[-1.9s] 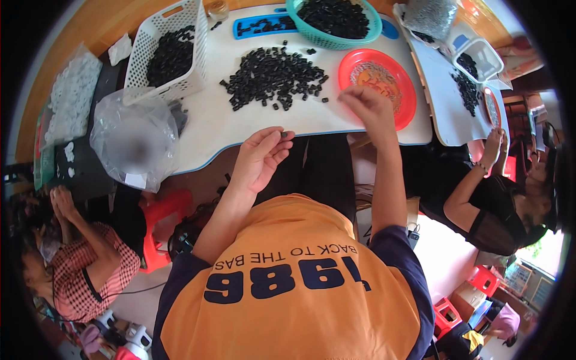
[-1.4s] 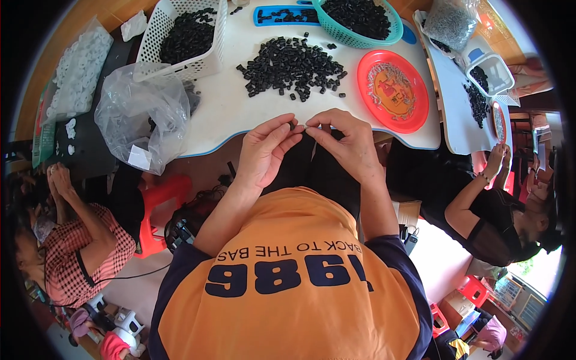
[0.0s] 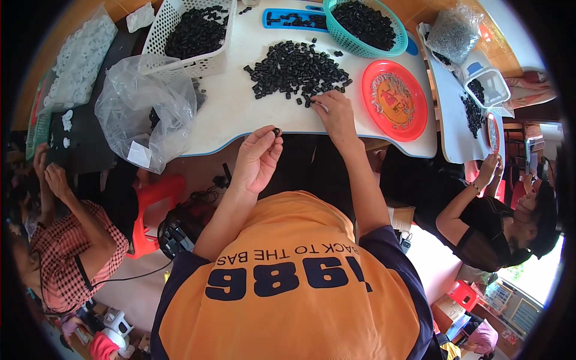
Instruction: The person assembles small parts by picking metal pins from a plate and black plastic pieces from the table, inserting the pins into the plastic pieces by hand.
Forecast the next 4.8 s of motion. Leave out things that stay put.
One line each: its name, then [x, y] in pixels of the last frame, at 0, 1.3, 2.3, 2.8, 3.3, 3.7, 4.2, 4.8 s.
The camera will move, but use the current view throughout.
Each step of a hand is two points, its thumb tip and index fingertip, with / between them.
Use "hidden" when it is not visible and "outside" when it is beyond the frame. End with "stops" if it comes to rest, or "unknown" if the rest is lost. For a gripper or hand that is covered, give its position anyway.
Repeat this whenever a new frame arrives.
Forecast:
small black plastic insert: [312, 102] [287, 137] hidden hidden hidden hidden hidden hidden
left hand: [265, 146]/[267, 138] [271, 152]/[274, 143] [277, 146]/[278, 135] [274, 147]/[278, 142] [273, 148]/[277, 141] [272, 148]/[276, 141] [273, 151]/[278, 145] [272, 150]/[276, 149]
right hand: [314, 113]/[314, 108] [290, 152]/[287, 145] [285, 153]/[278, 139] [293, 149]/[292, 140] [292, 155]/[294, 146] [288, 155]/[291, 145] [284, 158]/[279, 141] [282, 156]/[274, 148]

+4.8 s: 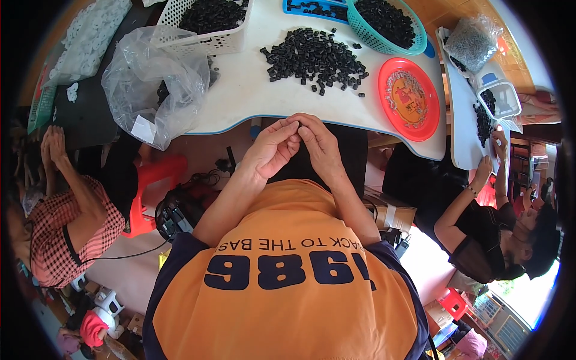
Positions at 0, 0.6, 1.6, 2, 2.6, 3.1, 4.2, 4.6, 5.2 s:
left hand: [287, 133]/[291, 131] [288, 134]/[290, 127] [286, 138]/[290, 131] [288, 142]/[293, 134] [293, 143]/[302, 135] [294, 147]/[303, 138] [289, 136]/[295, 133] [229, 31]/[242, 26] [316, 95]/[314, 92]
right hand: [297, 139]/[290, 130] [303, 141]/[306, 135] [300, 146]/[301, 139] [296, 152]/[293, 138] [301, 147]/[299, 134] [298, 151]/[299, 136] [305, 144]/[303, 125] [348, 127]/[342, 117] [399, 128]/[397, 120]

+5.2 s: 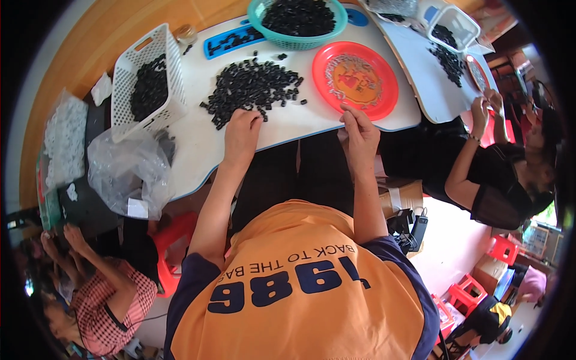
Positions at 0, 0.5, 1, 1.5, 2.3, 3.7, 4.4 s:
black plastic housing: hidden [253, 124] [251, 135] [248, 149] [248, 159] [236, 157] [239, 165]
small metal pin: hidden hidden [336, 76] [257, 144] hidden hidden hidden
small black plastic insert: hidden hidden hidden hidden hidden [243, 151] [239, 166]
left hand: [257, 130]/[255, 127] [254, 136]/[253, 129] [245, 145]/[244, 138] [250, 166]/[247, 156] [240, 175]/[240, 167] [229, 172]/[231, 167] [230, 178]/[232, 171]
right hand: [343, 123]/[340, 115] [356, 78]/[356, 73] [339, 94]/[339, 88] [265, 158]/[258, 153] [254, 174]/[249, 165] [249, 163]/[246, 156] [244, 182]/[242, 174]

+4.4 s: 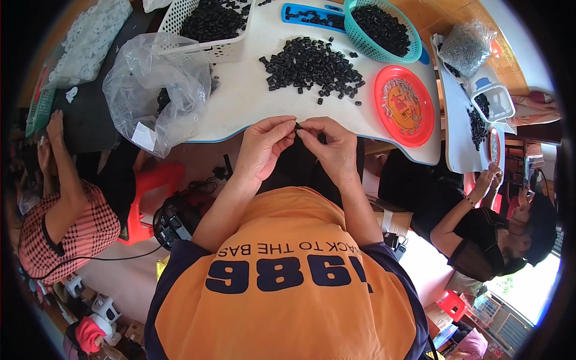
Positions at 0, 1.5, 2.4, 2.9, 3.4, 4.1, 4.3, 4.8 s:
black plastic housing: [297, 126] [299, 129] [298, 129] [295, 128] [293, 136] [302, 139] stops
left hand: [282, 134]/[287, 129] [286, 137]/[290, 135] [285, 140]/[288, 134] [283, 138]/[285, 132] [281, 142]/[284, 138] [289, 151]/[298, 143] [289, 151]/[298, 142] [291, 151]/[298, 147]
right hand: [299, 144]/[300, 135] [303, 144]/[303, 137] [301, 142]/[299, 138] [296, 146]/[299, 137] [293, 153]/[294, 145] [296, 159]/[294, 143] stops

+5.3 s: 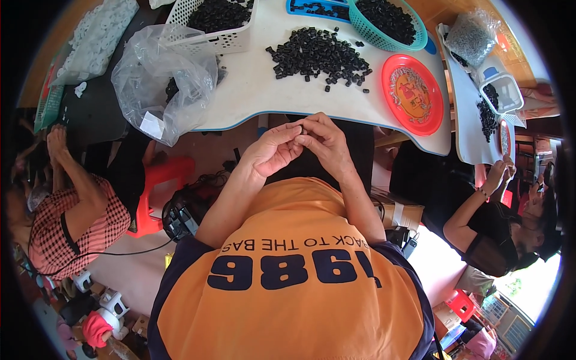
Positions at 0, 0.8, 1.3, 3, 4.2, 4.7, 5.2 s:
right hand: [296, 148]/[293, 135] [303, 153]/[300, 137] [301, 152]/[300, 137] [302, 150]/[302, 133] [312, 142]/[316, 137] [313, 135]/[312, 133] [311, 138]/[311, 133]

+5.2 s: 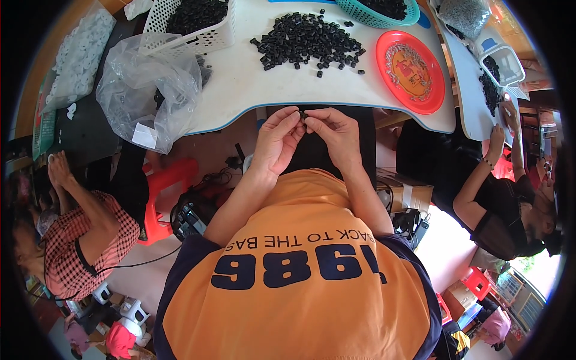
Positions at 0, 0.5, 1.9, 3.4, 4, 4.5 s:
black plastic housing: [302, 115] [303, 117] [304, 121] [304, 123] [302, 126] [308, 126]
left hand: [288, 126]/[290, 119] [289, 128]/[289, 121] [290, 129]/[294, 124] [292, 139]/[295, 130] [291, 140]/[288, 139] [294, 130]/[296, 129]
right hand: [305, 130]/[304, 125] [305, 132]/[304, 127] [298, 139]/[301, 117] [302, 143]/[307, 112] [301, 146]/[303, 115] [302, 147]/[310, 113]

